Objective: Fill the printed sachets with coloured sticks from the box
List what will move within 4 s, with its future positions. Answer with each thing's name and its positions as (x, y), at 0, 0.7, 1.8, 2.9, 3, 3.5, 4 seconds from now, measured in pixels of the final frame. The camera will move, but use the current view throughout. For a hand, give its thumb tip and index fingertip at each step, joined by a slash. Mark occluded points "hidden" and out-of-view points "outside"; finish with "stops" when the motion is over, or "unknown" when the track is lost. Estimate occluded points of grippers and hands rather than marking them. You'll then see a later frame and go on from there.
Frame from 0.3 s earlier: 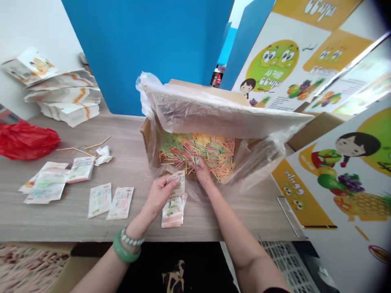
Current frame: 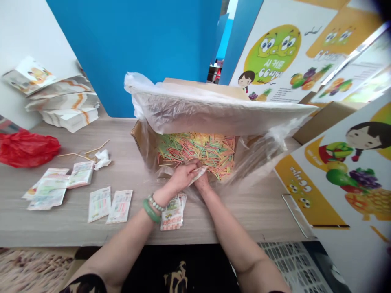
printed sachet: (197, 174) (174, 183) (174, 182) (198, 162) (195, 162) (189, 155) (182, 169)
small bunch of coloured sticks: (193, 163) (191, 166) (178, 172) (202, 152) (201, 152) (194, 144) hidden
left hand: (199, 170)/(196, 175) (180, 181)/(178, 181) (178, 183)/(173, 194) (197, 155)/(196, 163) (196, 155)/(194, 164) (191, 147)/(190, 150) (182, 169)/(184, 166)

